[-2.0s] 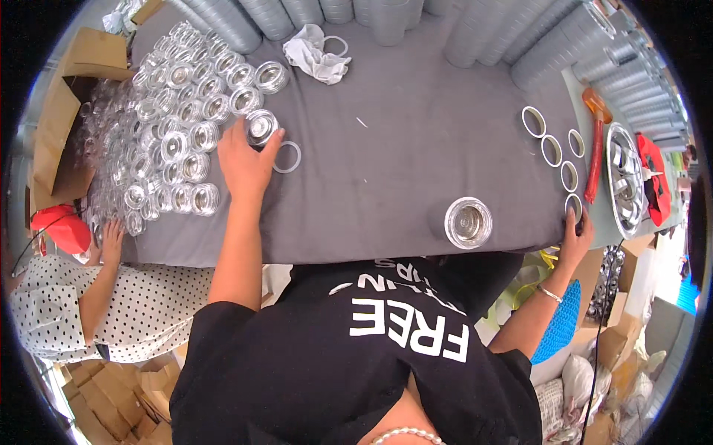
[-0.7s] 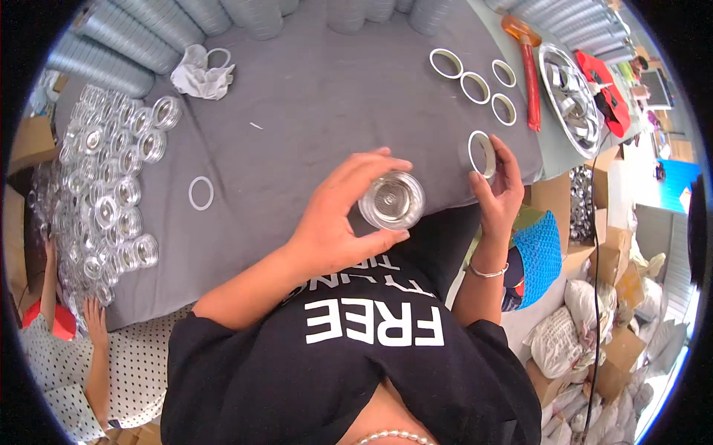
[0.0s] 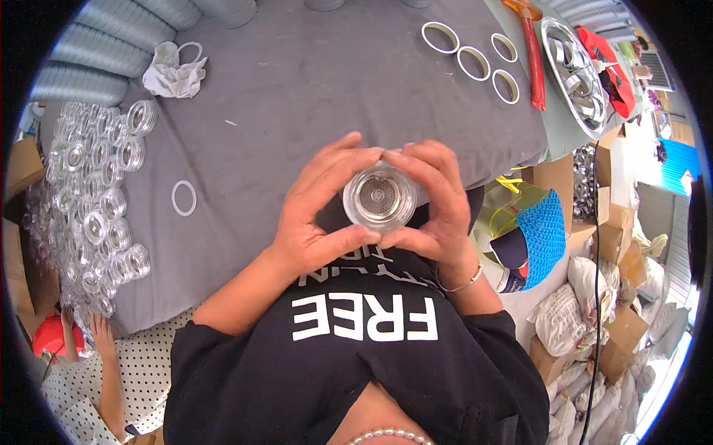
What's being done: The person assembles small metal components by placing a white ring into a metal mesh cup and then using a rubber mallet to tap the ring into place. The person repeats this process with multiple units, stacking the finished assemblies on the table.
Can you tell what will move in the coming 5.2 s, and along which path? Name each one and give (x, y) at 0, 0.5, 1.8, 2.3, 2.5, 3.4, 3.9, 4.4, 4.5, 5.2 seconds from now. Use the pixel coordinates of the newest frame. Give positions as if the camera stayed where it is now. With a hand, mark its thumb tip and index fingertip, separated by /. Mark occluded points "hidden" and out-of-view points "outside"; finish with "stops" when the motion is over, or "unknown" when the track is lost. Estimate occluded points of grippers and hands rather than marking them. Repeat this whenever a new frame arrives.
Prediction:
clear cup with metal mesh: (380, 197) (393, 187) hidden hidden hidden hidden hidden hidden hidden hidden
clear cup with metal mesh: (130, 152) (130, 152) (130, 152) (382, 204) (397, 194) hidden hidden hidden hidden hidden
clear cup with metal mesh: (140, 117) (140, 117) (140, 117) (140, 117) (140, 117) (391, 206) (389, 201) (392, 204) (391, 205) (389, 212)
silver-white ring band: (380, 199) (391, 189) hidden hidden hidden hidden hidden hidden hidden hidden
silver-white ring band: (505, 86) (509, 89) (392, 200) (385, 201) (386, 200) hidden hidden hidden hidden hidden
silver-white ring band: (474, 62) (474, 62) (474, 62) (474, 62) (474, 62) (464, 120) (409, 210) (399, 206) (395, 209) (389, 213)
short stack of silver strainer cups: (378, 199) (373, 195) (373, 195) (381, 201) (379, 201) (386, 208) (386, 208) (387, 205) (387, 206) (387, 217)
left hand: (375, 238)/(372, 157) (236, 178)/(187, 143) (380, 253)/(372, 143) (373, 238)/(374, 159) (373, 243)/(370, 152) (386, 247)/(405, 147) (386, 267)/(383, 141) (372, 246)/(382, 152) (368, 249)/(382, 157) (383, 259)/(378, 181)
right hand: (375, 248)/(392, 160) (492, 91)/(524, 80) (385, 237)/(411, 148) (368, 259)/(391, 161) (380, 252)/(397, 147) (455, 147)/(475, 94) (393, 245)/(425, 144) (381, 259)/(412, 154) (381, 267)/(410, 157) (372, 275)/(399, 171)

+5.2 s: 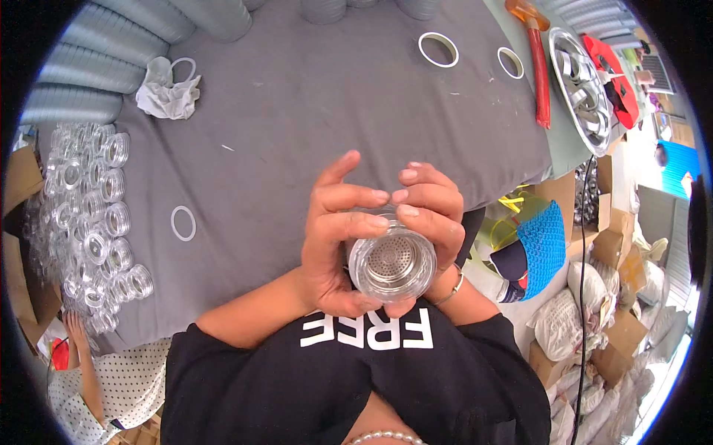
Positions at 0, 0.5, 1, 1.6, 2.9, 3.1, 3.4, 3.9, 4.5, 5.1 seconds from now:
clear cup with metal mesh: (391, 259) (407, 247) (407, 247) hidden hidden hidden hidden hidden hidden hidden
clear cup with metal mesh: (116, 217) (115, 209) (352, 251) (405, 276) (400, 273) (401, 271) (399, 274) (399, 274) (399, 274) hidden
clear cup with metal mesh: (113, 184) (113, 184) (113, 184) (113, 184) (113, 184) (113, 184) (113, 184) (114, 187) (151, 200) (409, 257)
silver-white ring band: (391, 263) (407, 246) (407, 246) hidden hidden hidden hidden hidden hidden hidden
silver-white ring band: (438, 49) (438, 49) (454, 50) (422, 356) (398, 277) (401, 275) (397, 271) (397, 271) (397, 271) hidden
silver-white ring band: (510, 62) (510, 62) (510, 62) (510, 62) (510, 62) (510, 62) (510, 62) (486, 43) (474, 33) (556, 211)
short stack of silver strainer cups: (389, 259) (394, 238) (394, 238) (394, 238) (379, 272) (383, 264) (388, 235) stops
left hand: (383, 299)/(381, 224) (137, 192)/(103, 199) (339, 265)/(319, 171) (388, 338)/(381, 200) (364, 318)/(366, 231) (372, 312)/(376, 222) (355, 283)/(345, 174) (131, 183)/(102, 192) (172, 205)/(138, 170) (415, 295)/(422, 205)
right hand: (372, 311)/(402, 213) (452, 62)/(480, 42) (447, 51)/(457, 43) (398, 328)/(445, 217) (380, 321)/(394, 226) (383, 311)/(400, 218) (401, 263)/(428, 159) (479, 59)/(510, 56) (458, 31)/(484, 24) (504, 245)/(553, 120)

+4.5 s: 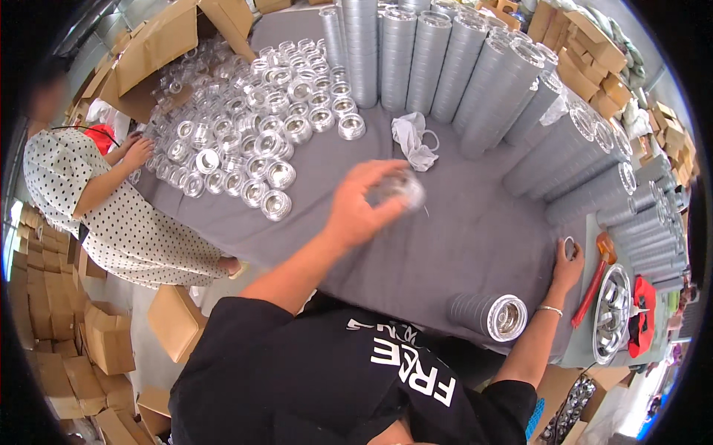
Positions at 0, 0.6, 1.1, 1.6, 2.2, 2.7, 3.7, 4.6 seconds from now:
clear cup with metal mesh: (399, 190) (510, 315) (514, 316) (514, 316) (514, 316) (509, 323) (488, 317) (448, 256)
silver-white ring band: (569, 248) (571, 318) (545, 320) (567, 320) (544, 314) (520, 315) (522, 323) (463, 265)
short stack of silver strainer cups: (486, 314) (486, 314) (486, 314) (486, 314) (486, 314) (487, 327) (462, 312) (439, 265)
left hand: (407, 206)/(402, 168) (490, 344)/(526, 295) (495, 339)/(522, 276) (510, 337)/(532, 277) (488, 331)/(514, 281) (488, 337)/(518, 296) (470, 330)/(489, 289) (444, 306)/(465, 269)
right hand: (561, 243)/(578, 245) (544, 331)/(582, 297) (478, 348)/(537, 297) (491, 399)/(547, 292) (472, 345)/(531, 292) (485, 348)/(523, 299) (462, 330)/(503, 291) (574, 288)/(568, 294)

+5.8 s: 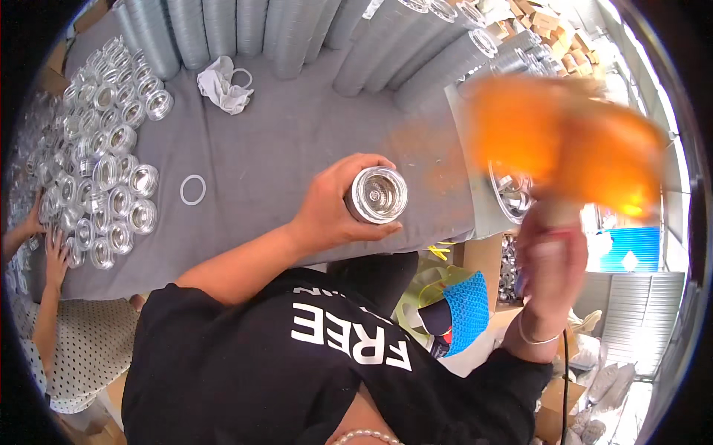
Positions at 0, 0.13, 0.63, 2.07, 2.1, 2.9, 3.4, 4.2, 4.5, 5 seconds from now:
clear cup with metal mesh: (379, 195) (380, 198) (371, 197) (309, 177) (308, 178) (321, 180) (322, 176) (306, 181) (300, 154) (275, 67)
silver-white ring band: (377, 196) (378, 200) (368, 200) (310, 180) (308, 181) (320, 183) (321, 179) (306, 184) (299, 161) (275, 78)
short stack of silver strainer cups: (371, 197) (373, 200) (364, 199) (309, 184) (308, 186) (317, 185) (317, 180) (301, 190) (294, 181) (272, 125)
orange mallet with red handle: (559, 195) (452, 191) (601, 249) (428, 177) (428, 177) (522, 115) (499, 167) (415, 171) stops
crumpled white cloth: (223, 87) (223, 87) (223, 87) (223, 87) (223, 87) (223, 87) (223, 87) (191, 77) (193, 88) (193, 88)
left hand: (395, 223)/(389, 169) (394, 226)/(391, 171) (384, 224)/(380, 163) (326, 215)/(295, 119) (334, 214)/(309, 123) (343, 209)/(323, 146) (340, 208)/(322, 146) (205, 111)/(217, 89) (286, 135)/(315, 97) (284, 69)/(287, 41)
right hand: (496, 242)/(501, 216) (459, 224)/(466, 212) (584, 258)/(566, 238) (306, 212)/(346, 133) (302, 215)/(333, 139) (442, 155)/(440, 147) (476, 208)/(478, 199) (354, 204)/(368, 166) (285, 232)/(287, 184) (274, 200)/(278, 160)

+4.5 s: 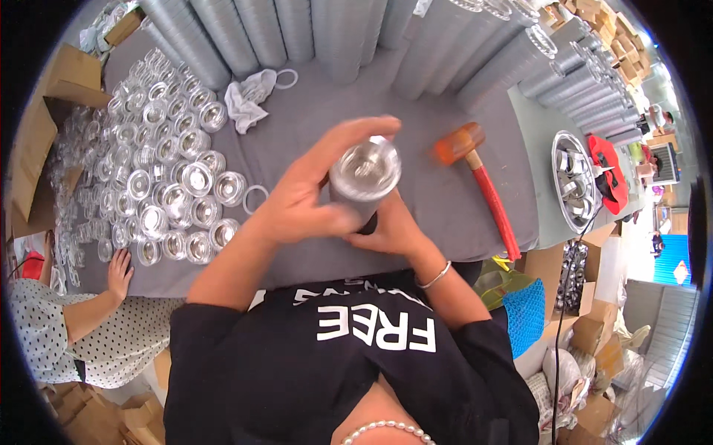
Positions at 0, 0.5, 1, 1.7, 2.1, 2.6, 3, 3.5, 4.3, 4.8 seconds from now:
clear cup with metal mesh: (365, 168) (330, 80) (303, 15) (307, 15) (308, 17) (306, 3) outside stops
silver-white ring band: (364, 175) (331, 91) (304, 21) (308, 20) (308, 23) (306, 9) outside stops
short stack of silver strainer cups: (360, 195) (334, 139) (307, 50) (311, 45) (310, 45) (308, 35) (317, 30) stops
orange mallet with red handle: (480, 176) (480, 176) (480, 176) (480, 176) (480, 176) (480, 176) (478, 178) (485, 179) (595, 132) (572, 143)
tall stack of silver strainer cups: (429, 48) (429, 48) (429, 48) (429, 48) (429, 48) (429, 48) (417, 43) (391, 77) (446, 116) (448, 123)
left hand: (349, 162)/(376, 115) (340, 85)/(338, 51) (319, 93)/(297, 72) (320, 86)/(299, 75) (320, 85)/(299, 74) (323, 83)/(307, 74) (413, 104)/(392, 71) (392, 143)/(374, 123) (475, 167)/(448, 81) (478, 164)/(456, 98)
right hand: (351, 240)/(353, 193) (341, 210)/(343, 167) (324, 100)/(335, 88) (350, 88)/(378, 69) (338, 86)/(361, 72) (348, 90)/(365, 77) (471, 186)/(490, 174) (481, 203)/(488, 189) (603, 164)/(601, 144) (609, 155)/(618, 139)

